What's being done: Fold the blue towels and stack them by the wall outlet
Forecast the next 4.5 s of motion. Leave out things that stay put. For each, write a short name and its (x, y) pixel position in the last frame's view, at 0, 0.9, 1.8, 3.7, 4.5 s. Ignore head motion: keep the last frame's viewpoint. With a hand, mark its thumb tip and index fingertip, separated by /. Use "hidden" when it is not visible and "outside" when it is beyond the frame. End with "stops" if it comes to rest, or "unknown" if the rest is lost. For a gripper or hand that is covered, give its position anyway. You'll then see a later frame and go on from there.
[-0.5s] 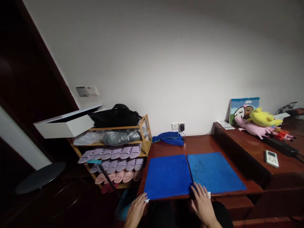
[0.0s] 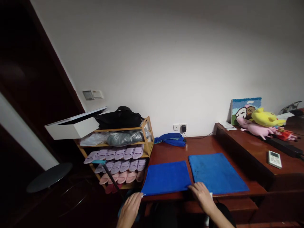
royal blue square towel: (167, 177) (208, 152) (217, 171) (207, 144) (207, 144)
crumpled blue towel: (174, 142) (174, 142) (174, 142) (174, 141) (178, 183)
left hand: (137, 200)/(144, 194) (185, 138)/(186, 139) (198, 192)/(203, 191) unknown
right hand: (194, 190)/(186, 186) (230, 133)/(226, 132) (248, 186)/(242, 183) (184, 146)/(184, 143) (193, 190)/(191, 186)

